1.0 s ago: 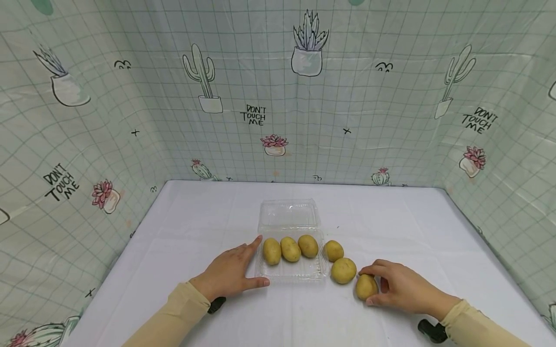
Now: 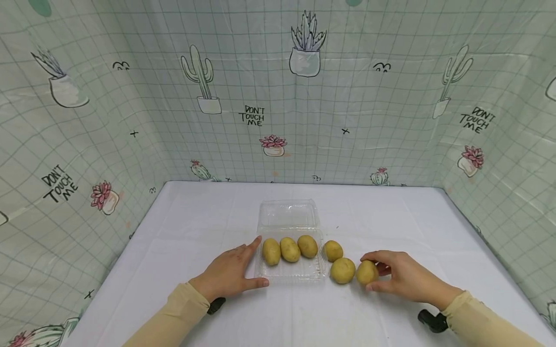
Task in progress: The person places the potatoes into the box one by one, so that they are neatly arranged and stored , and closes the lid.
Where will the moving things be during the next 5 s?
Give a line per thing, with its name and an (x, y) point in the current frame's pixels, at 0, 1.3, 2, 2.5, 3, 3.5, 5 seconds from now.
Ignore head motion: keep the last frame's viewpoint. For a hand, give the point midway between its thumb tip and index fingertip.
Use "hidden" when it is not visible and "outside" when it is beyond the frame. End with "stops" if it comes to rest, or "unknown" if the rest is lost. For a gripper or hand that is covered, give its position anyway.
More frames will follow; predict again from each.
small oval yellow potato: (367, 274) (304, 248) (283, 260) (280, 262) (277, 265) (274, 266) (271, 268)
right hand: (364, 272) (302, 249) (281, 261) (277, 263) (276, 265) (275, 265) (334, 243)

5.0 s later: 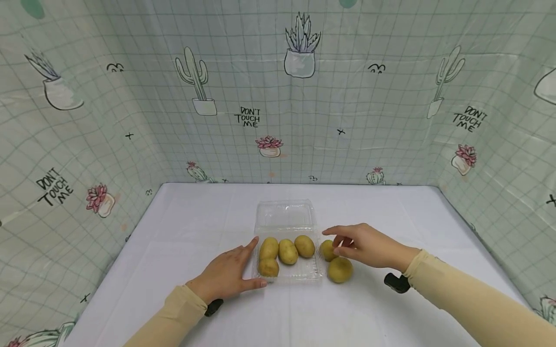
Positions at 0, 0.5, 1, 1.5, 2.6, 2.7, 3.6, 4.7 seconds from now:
large round yellow potato: (340, 270) (340, 270) (340, 270) (340, 270) (339, 271) (340, 271) (340, 272) (347, 258)
right hand: (330, 243) (349, 250) (350, 255) (347, 261) (341, 266) (341, 267) (338, 268) (347, 256)

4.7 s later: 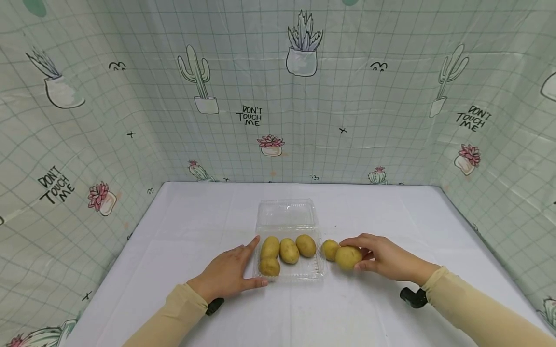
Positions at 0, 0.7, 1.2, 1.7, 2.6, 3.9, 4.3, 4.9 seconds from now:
large round yellow potato: (348, 257) (344, 247) (332, 246) (314, 249) (294, 259) (291, 265) stops
right hand: (348, 255) (343, 246) (332, 244) (314, 247) (295, 257) (292, 265) stops

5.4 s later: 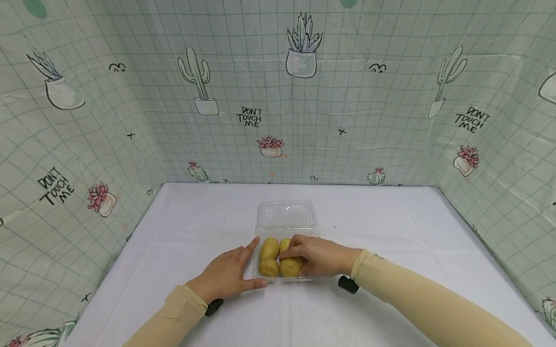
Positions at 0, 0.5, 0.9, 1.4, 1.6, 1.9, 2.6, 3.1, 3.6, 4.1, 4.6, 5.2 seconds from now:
right hand: (292, 266) (292, 267) (292, 268) (292, 266) (293, 265) (295, 262) (314, 245) (332, 242) (341, 244) (339, 248) (334, 248) (330, 250)

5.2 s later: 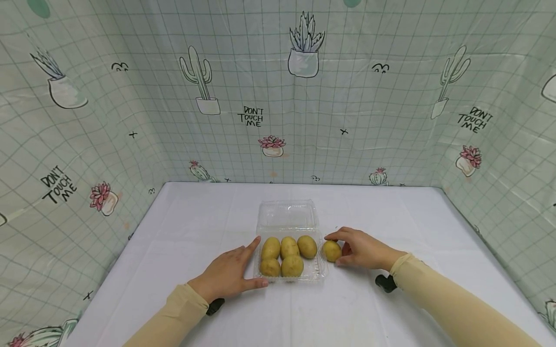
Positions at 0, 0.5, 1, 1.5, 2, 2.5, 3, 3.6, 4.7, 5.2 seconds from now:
small round yellow potato: (331, 252) (331, 251) (332, 252) (337, 248) (338, 243) (336, 241) (333, 241) (328, 242) (318, 249) (315, 251)
right hand: (332, 250) (332, 250) (333, 251) (337, 248) (338, 244) (336, 240) (333, 240) (326, 242) (318, 248) (315, 251)

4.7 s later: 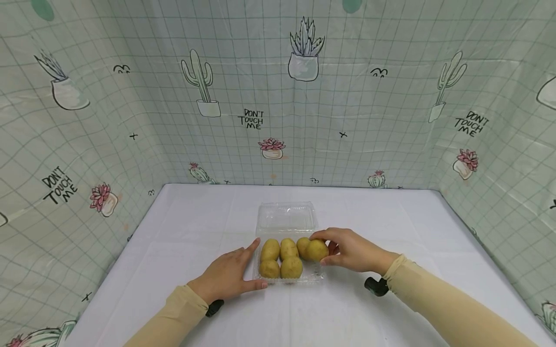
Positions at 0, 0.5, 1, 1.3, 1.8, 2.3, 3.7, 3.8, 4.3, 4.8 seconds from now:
small round yellow potato: (317, 251) (315, 253) (312, 259) (312, 259) (312, 260) (312, 262) (312, 264) stops
right hand: (317, 250) (315, 253) (311, 258) stops

